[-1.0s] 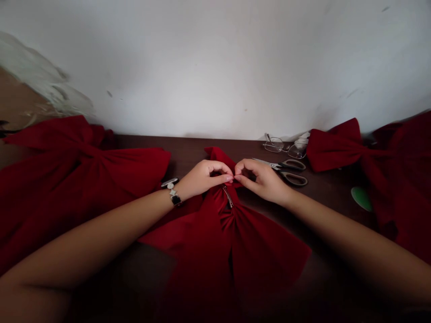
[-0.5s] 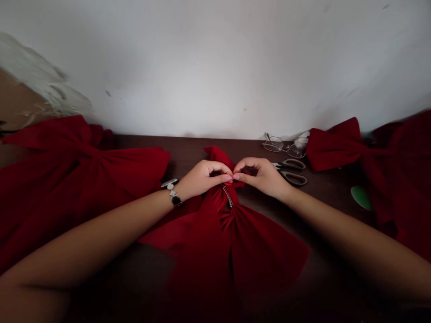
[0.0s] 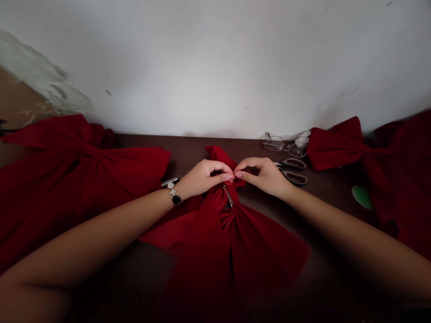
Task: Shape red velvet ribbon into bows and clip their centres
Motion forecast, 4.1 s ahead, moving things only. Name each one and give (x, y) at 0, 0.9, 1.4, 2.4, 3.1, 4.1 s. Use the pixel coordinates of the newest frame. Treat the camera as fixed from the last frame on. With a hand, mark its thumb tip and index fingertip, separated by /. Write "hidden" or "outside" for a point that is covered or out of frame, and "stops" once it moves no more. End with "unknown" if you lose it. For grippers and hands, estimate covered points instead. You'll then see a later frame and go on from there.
left hand: (234, 176)/(234, 181) (233, 176)/(233, 180) (232, 176)/(233, 180) (232, 177)/(233, 180) (228, 178)/(234, 178) (235, 180)/(229, 173)

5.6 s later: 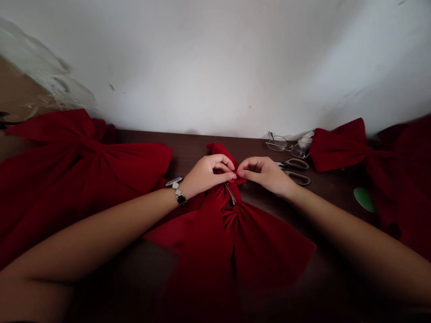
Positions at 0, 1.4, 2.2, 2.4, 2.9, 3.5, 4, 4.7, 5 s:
left hand: (237, 177)/(234, 172) (237, 175)/(236, 177) (236, 176)/(237, 178) (237, 177)/(237, 179) (237, 177)/(237, 179) (236, 178)/(236, 180) (228, 175)/(236, 178) (228, 174)/(236, 173) (231, 167)/(235, 167)

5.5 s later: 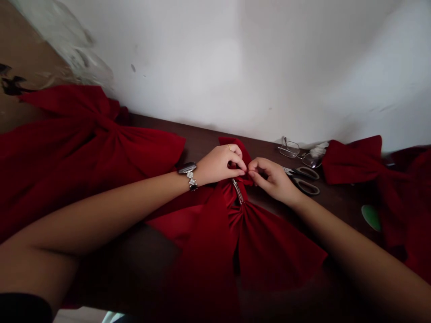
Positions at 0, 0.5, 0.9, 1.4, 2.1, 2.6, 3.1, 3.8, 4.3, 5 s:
left hand: (244, 172)/(246, 172) (246, 174)/(246, 173) (245, 172)/(246, 173) (243, 172)/(244, 174) (243, 173)/(244, 174) (242, 173)/(243, 175) (239, 173)/(239, 175) (235, 174)/(232, 176) (234, 173)/(231, 176) (246, 163)/(244, 162)

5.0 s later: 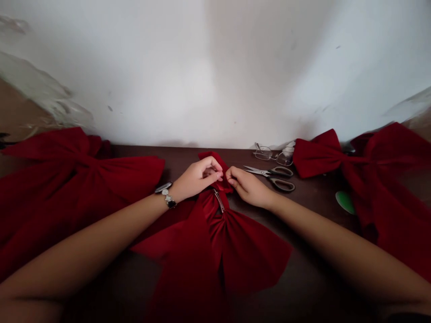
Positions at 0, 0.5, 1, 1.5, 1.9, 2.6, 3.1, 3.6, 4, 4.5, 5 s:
left hand: (221, 175)/(220, 175) (225, 184)/(226, 184) (227, 182)/(224, 184) (226, 186)/(226, 186) (227, 185)/(225, 188) (225, 181)/(225, 185) (223, 183)/(224, 186) (223, 183)/(225, 186) (217, 184)/(217, 178) (216, 185)/(219, 180) (218, 183)/(222, 183)
right hand: (230, 181)/(230, 184) (231, 182)/(231, 185) (232, 182)/(232, 185) (231, 182)/(230, 185) (227, 179)/(227, 182) (224, 180)/(227, 181) (221, 185)/(226, 183) (221, 187)/(226, 184) (223, 186)/(223, 186) (227, 185)/(226, 187) (227, 184)/(226, 186)

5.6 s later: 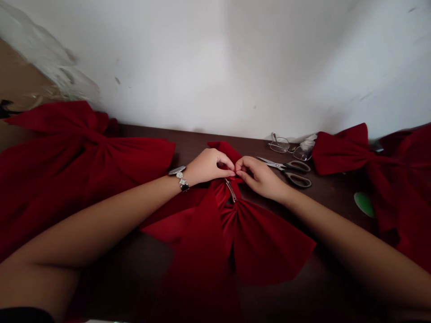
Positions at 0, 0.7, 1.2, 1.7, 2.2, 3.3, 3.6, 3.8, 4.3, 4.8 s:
left hand: (234, 174)/(235, 173) (235, 174)/(234, 175) (234, 174)/(235, 176) (233, 173)/(234, 176) (232, 173)/(233, 176) (233, 174)/(230, 177) (230, 174)/(231, 176) (228, 175)/(229, 177) (228, 183)/(228, 186) (237, 172)/(234, 173)
right hand: (239, 173)/(238, 175) (238, 173)/(238, 174) (242, 169)/(239, 166) (239, 170)/(236, 171) (240, 168)/(237, 167) (234, 170)/(236, 171) (237, 168)/(239, 174) (239, 170)/(242, 176) (244, 175)/(245, 179) (243, 166)/(245, 172)

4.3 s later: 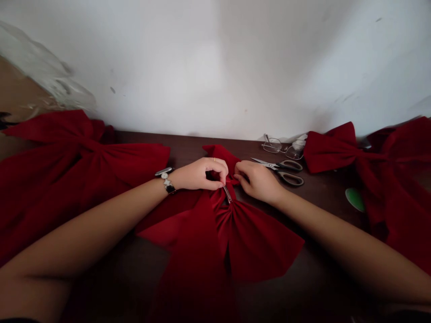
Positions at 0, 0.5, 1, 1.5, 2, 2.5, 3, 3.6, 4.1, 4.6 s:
black-handled scissors: (278, 168) (278, 168) (278, 168) (278, 168) (278, 168) (279, 169) (282, 171) (268, 174) (259, 174) (253, 176)
left hand: (223, 185)/(222, 188) (230, 174)/(228, 175) (235, 174)/(232, 167) (230, 171)/(230, 163) (229, 169)/(225, 164) (229, 167)/(225, 159) (232, 167)/(226, 158) stops
right hand: (238, 176)/(239, 180) (236, 168)/(239, 174) (233, 169)/(236, 174) (234, 178)/(230, 155) (240, 177)/(229, 165) (299, 177)/(294, 169) (286, 181)/(293, 176) (275, 185)/(276, 184) (264, 182)/(266, 181) (259, 185)/(261, 184)

